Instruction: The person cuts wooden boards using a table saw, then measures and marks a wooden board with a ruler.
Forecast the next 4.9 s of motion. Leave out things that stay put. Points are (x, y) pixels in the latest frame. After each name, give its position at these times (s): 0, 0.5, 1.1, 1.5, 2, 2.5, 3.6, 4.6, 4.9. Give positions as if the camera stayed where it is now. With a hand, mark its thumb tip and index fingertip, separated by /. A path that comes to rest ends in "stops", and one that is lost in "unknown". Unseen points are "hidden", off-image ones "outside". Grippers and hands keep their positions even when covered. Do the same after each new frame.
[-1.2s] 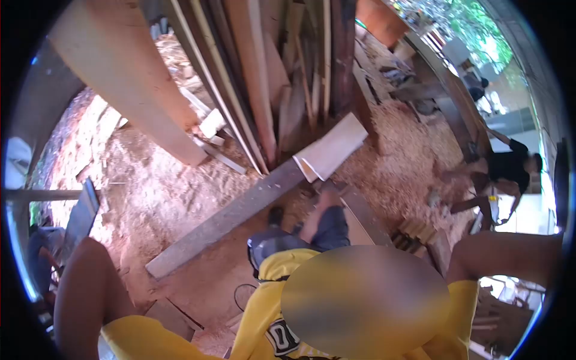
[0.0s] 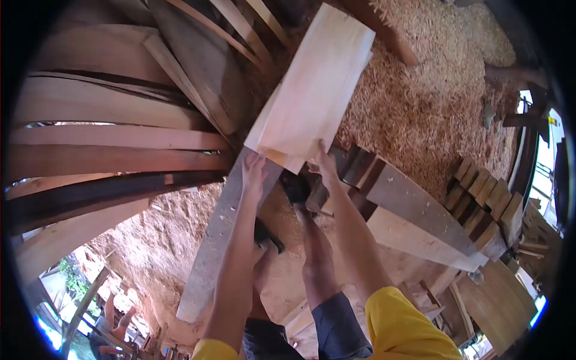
wooden board with dark bark patch: (317, 85) (267, 162) (334, 187) (240, 329) outside outside outside stops
left hand: (263, 154)/(253, 152) (245, 235)/(231, 227) (277, 332)/(290, 313) (252, 350)/(257, 342) outside outside outside stops
right hand: (319, 141)/(312, 152) (279, 231)/(278, 234) (289, 281)/(300, 210) outside outside outside outside stops

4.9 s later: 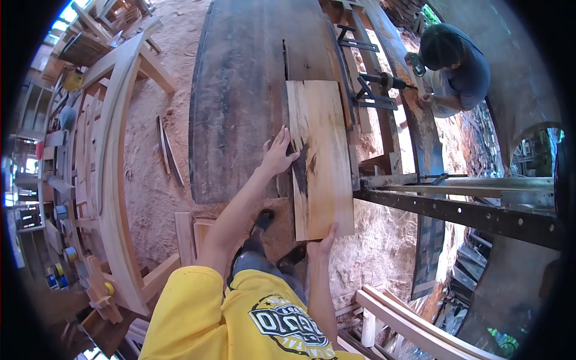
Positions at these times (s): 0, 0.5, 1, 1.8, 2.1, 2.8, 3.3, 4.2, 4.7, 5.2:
wooden board with dark bark patch: (320, 157) (321, 158) (316, 136) (311, 112) (307, 104) (302, 85) (299, 83) (302, 55) (301, 48) (301, 42)
left hand: (297, 155)/(285, 127) (297, 152)/(285, 139) (297, 141)/(282, 126) (298, 161)/(283, 130) (299, 172)/(279, 142) (296, 158)/(280, 125) (296, 155)/(281, 123) (235, 112)/(220, 96) (201, 115)/(196, 123) (201, 115)/(197, 124)
right hand: (338, 224)/(327, 216) (329, 224)/(321, 229) (328, 204)/(322, 214) (327, 176)/(320, 189) (325, 166)/(319, 179) (325, 138)/(318, 152) (333, 145)/(331, 128) (329, 103)/(328, 90) (328, 95)/(324, 80) (328, 83)/(323, 70)

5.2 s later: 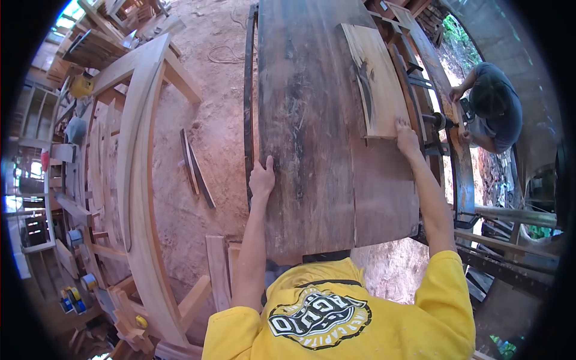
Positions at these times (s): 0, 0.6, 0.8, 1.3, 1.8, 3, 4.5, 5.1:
wooden board with dark bark patch: (377, 79) (357, 22) (354, 16) (353, 18) (353, 18) (336, 23) (294, 236) (309, 270)
thin wooden strip: hidden (364, 106) (364, 106) (347, 76) (208, 100) (174, 165) stops
left hand: (270, 157)/(259, 163) (268, 155)/(258, 161) (268, 154)/(258, 159) (269, 154)/(258, 160) (268, 155)/(260, 163) (294, 34)/(280, 27) (304, 319)/(284, 312) (316, 341)/(306, 326)
right hand: (402, 132)/(398, 116) (381, 55)/(376, 49) (366, 48)/(368, 45) (334, 45)/(339, 46) (212, 76)/(217, 77) (320, 33)/(351, 35) (303, 276)/(291, 281) (320, 294)/(306, 298)

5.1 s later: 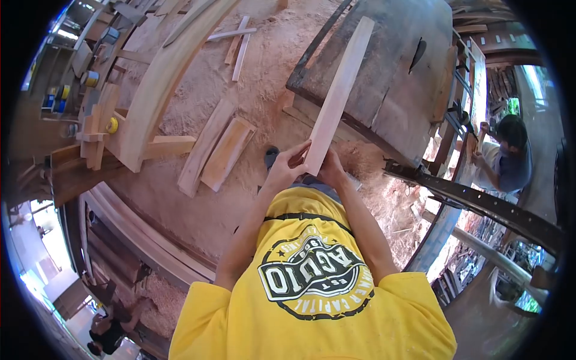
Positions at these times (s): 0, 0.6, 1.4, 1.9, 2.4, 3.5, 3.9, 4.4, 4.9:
wooden board with dark bark patch: (340, 94) (319, 115) (236, 207) (230, 157) (224, 149) stops
wooden board with yellow center stripe: hidden (232, 308) (232, 308) (232, 308) (232, 308) (232, 308) (237, 308) (247, 320) (256, 333)
left hand: (307, 167)/(309, 141) (284, 185)/(271, 173) (188, 242)/(184, 243) (188, 177)/(189, 180) (202, 198)/(196, 206) (284, 289)/(287, 285) (263, 289)/(265, 285) (252, 316)/(257, 312) (249, 352)/(259, 353)
right hand: (326, 141)/(308, 143) (319, 146)/(303, 146) (238, 175)/(233, 179) (226, 167)/(227, 169) (271, 172)/(274, 171) (230, 302)/(230, 294) (237, 300)/(236, 293) (245, 307)/(248, 299) (243, 298)/(250, 291)

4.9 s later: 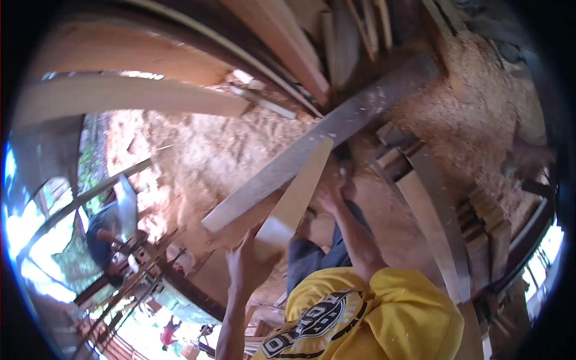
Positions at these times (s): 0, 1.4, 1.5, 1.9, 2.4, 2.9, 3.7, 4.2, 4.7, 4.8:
wooden board with yellow center stripe: (292, 200) (202, 299) (199, 296) (188, 285) (177, 296) (175, 297) (173, 299) (173, 301) (171, 305) (171, 306)
left hand: (282, 252)/(263, 227) (224, 334)/(217, 323) (217, 329)/(210, 319) (195, 303)/(203, 304) (184, 302)/(186, 305) stops
right hand: (332, 181)/(320, 180) (189, 262)/(192, 255) (185, 264)/(190, 256) (182, 273)/(187, 266) (177, 295)/(185, 291) (176, 295)/(184, 291) (177, 292)/(183, 294) (177, 293)/(182, 294) stops

